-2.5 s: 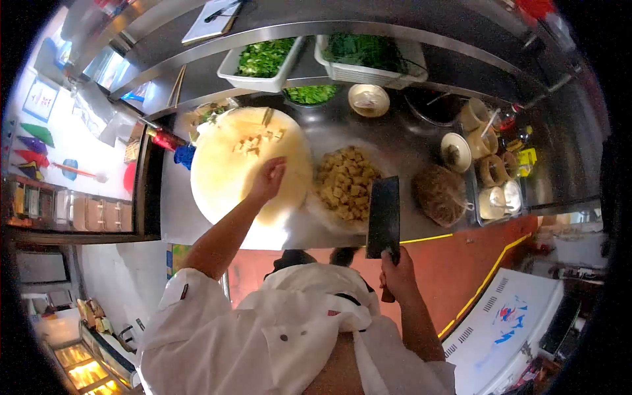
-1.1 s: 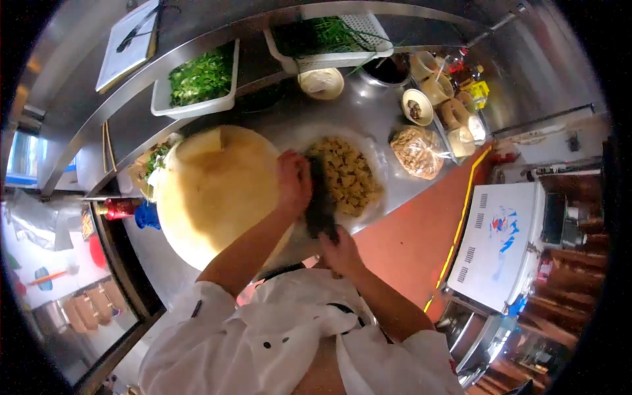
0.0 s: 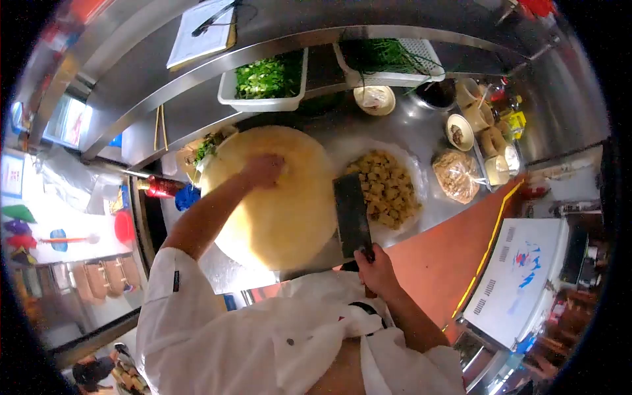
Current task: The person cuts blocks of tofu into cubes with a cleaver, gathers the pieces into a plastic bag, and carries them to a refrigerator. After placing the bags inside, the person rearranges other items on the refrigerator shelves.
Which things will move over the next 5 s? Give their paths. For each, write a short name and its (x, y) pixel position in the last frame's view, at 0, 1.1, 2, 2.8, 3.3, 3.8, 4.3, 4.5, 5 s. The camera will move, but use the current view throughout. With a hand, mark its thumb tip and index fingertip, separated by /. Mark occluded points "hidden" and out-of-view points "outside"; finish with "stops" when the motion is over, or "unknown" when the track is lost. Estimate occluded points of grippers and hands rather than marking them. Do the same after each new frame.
cleaver with wooden handle: (353, 222) (337, 217) (336, 217) (336, 216) (335, 208) (272, 200) stops
pale tofu block, diced into cubes: (275, 171) (287, 210) (286, 208) (284, 207) (261, 217) (250, 209) (240, 214) stops
left hand: (273, 185)/(279, 162) (277, 220)/(282, 197) (277, 218)/(285, 196) (280, 217)/(287, 196) (279, 219)/(266, 196) (271, 222)/(271, 213) (267, 222)/(243, 207) (268, 222)/(246, 208) (264, 222)/(252, 208)
right hand: (357, 254)/(361, 256) (351, 242)/(356, 234) (350, 244)/(356, 237) (352, 244)/(358, 241) (354, 234)/(361, 230) (300, 216)/(311, 213) (302, 204)/(310, 199) stops

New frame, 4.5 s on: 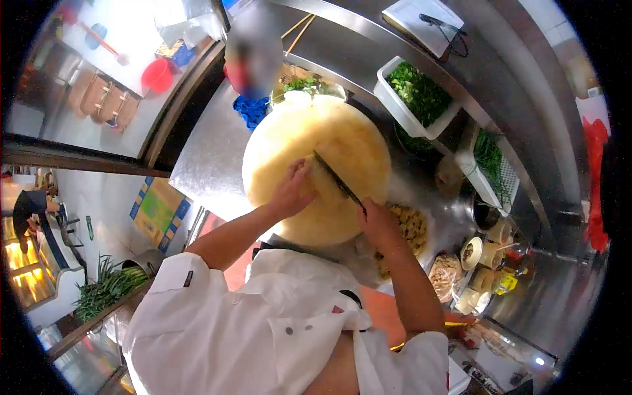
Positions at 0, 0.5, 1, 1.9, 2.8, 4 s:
cleaver with wooden handle: (341, 183) (342, 184) (332, 184) (323, 169) (339, 190) (325, 176)
left hand: (314, 194)/(309, 167) (313, 192)/(316, 173) (319, 198)/(325, 189) stops
right hand: (359, 207)/(366, 209) (358, 207)/(364, 207) (349, 215)/(356, 218) (338, 196)/(345, 199) (357, 223)/(364, 225) (340, 203)/(345, 206)

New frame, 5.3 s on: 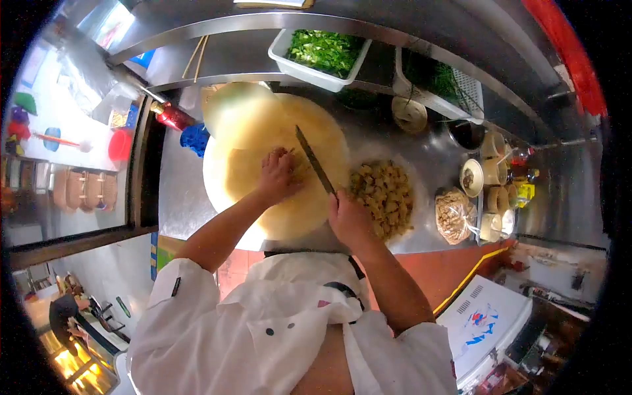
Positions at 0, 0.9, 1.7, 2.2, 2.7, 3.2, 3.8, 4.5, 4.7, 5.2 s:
cleaver with wooden handle: (317, 166) (301, 149) (295, 156) (288, 165) (287, 174) (283, 172) (279, 169) (276, 190) (269, 182) (330, 186)
pale tofu block, diced into cubes: (295, 168) (294, 158) (295, 156) (297, 157) (297, 160) (292, 162) (290, 163) (286, 165) (289, 165) (281, 172)
left hand: (302, 180)/(292, 152) (293, 180)/(295, 168) (287, 186)/(291, 173) (286, 184)/(288, 175) (281, 190)/(282, 181) (275, 193)/(277, 186) (273, 196)/(274, 188) (269, 196)/(270, 190) (270, 197)/(271, 192) (275, 207)/(266, 171)
right hand: (331, 199)/(338, 202) (317, 175)/(323, 177) (312, 181)/(318, 180) (303, 187)/(309, 186) (311, 208)/(317, 202) (303, 200)/(309, 199) (297, 197)/(302, 197) (302, 224)/(307, 221) (290, 213)/(297, 211) (339, 222)/(344, 224)

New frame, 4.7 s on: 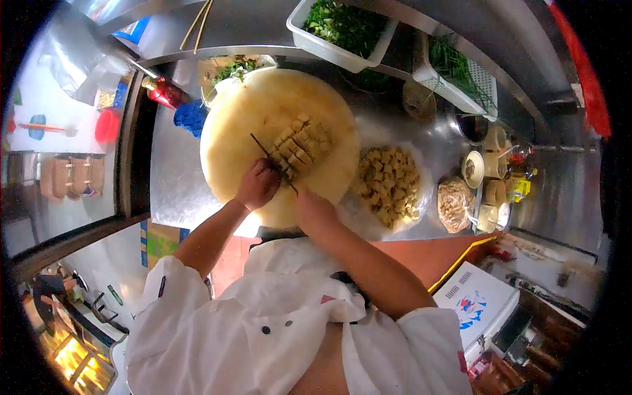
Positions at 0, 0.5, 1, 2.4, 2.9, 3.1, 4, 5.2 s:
cleaver with wooden handle: (276, 166) (341, 170) (332, 172) (417, 238) (440, 242) (432, 234) (356, 197) (455, 232)
pale tofu block, diced into cubes: (297, 147) (291, 155) (309, 148) (402, 182) hidden hidden hidden hidden
left hand: (276, 181)/(277, 176) (282, 193)/(274, 155) (307, 185)/(313, 148) (413, 203)/(408, 180) (399, 201)/(403, 172) (359, 171)/(353, 145) (342, 147)/(355, 134) (402, 184)/(406, 163)
right hand: (300, 200)/(306, 198) (350, 210)/(354, 211) (330, 198)/(330, 204) (421, 264)/(420, 264) (439, 271)/(439, 271) (432, 264)/(432, 266) (351, 222)/(352, 226) (451, 261)/(450, 261)

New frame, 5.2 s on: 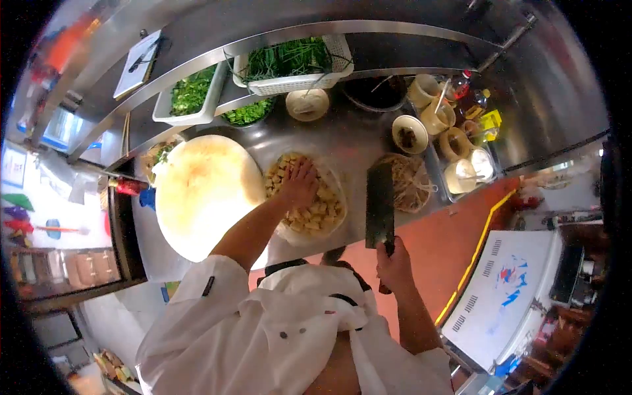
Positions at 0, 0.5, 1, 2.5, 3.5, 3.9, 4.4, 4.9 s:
cleaver with wooden handle: (380, 211) (269, 193) (201, 204) (208, 198) stops
clear plastic bag of tofu cubes: (305, 196) (305, 196) (305, 196) (342, 206) (313, 214) (300, 213) (320, 221) (324, 213)
left hand: (316, 188)/(313, 167) (187, 229)/(193, 223) (235, 269)/(238, 266) (328, 220)/(333, 178) (331, 274)/(339, 253) (341, 223)/(345, 216) (269, 231)/(278, 207) (305, 238)/(286, 197)
right hand: (379, 246)/(384, 246) (293, 231)/(295, 217) (223, 211)/(214, 197) (374, 194)/(378, 197) (362, 187)/(358, 190) (335, 252)/(344, 241) (359, 226)/(366, 219) (362, 232)/(357, 189)

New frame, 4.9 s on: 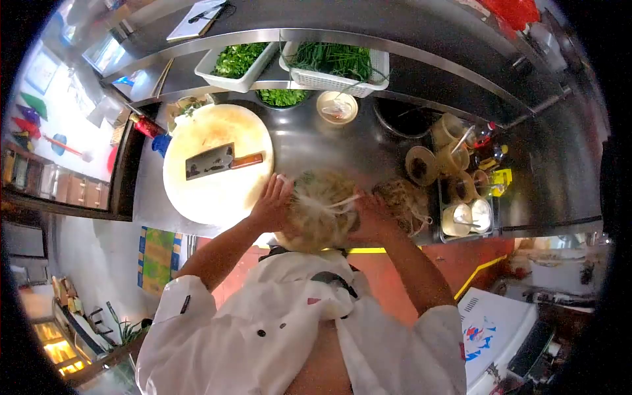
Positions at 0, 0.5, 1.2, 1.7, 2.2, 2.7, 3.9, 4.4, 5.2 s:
clear plastic bag of tofu cubes: (320, 209) (317, 206) (317, 210) (330, 209) (328, 209) (328, 208) (202, 305) (119, 306) (66, 311)
tied plastic bag of brown food: (403, 206) (403, 206) (403, 206) (403, 206) (403, 206) (403, 206) (322, 251) (113, 263) (69, 286)
left hand: (295, 226)/(290, 182) (307, 222)/(312, 201) (266, 204)/(269, 192) (335, 213)/(335, 190) (307, 212)/(306, 192) (310, 219)/(307, 208) (184, 307)/(189, 302) (119, 312)/(121, 309) (69, 312)/(70, 311)
right hand: (350, 236)/(358, 196) (315, 221)/(321, 203) (367, 229)/(370, 229) (346, 210)/(345, 203) (329, 207)/(316, 211) (355, 207)/(355, 206) (327, 223)/(335, 225) (108, 251)/(107, 249) (61, 276)/(61, 274)

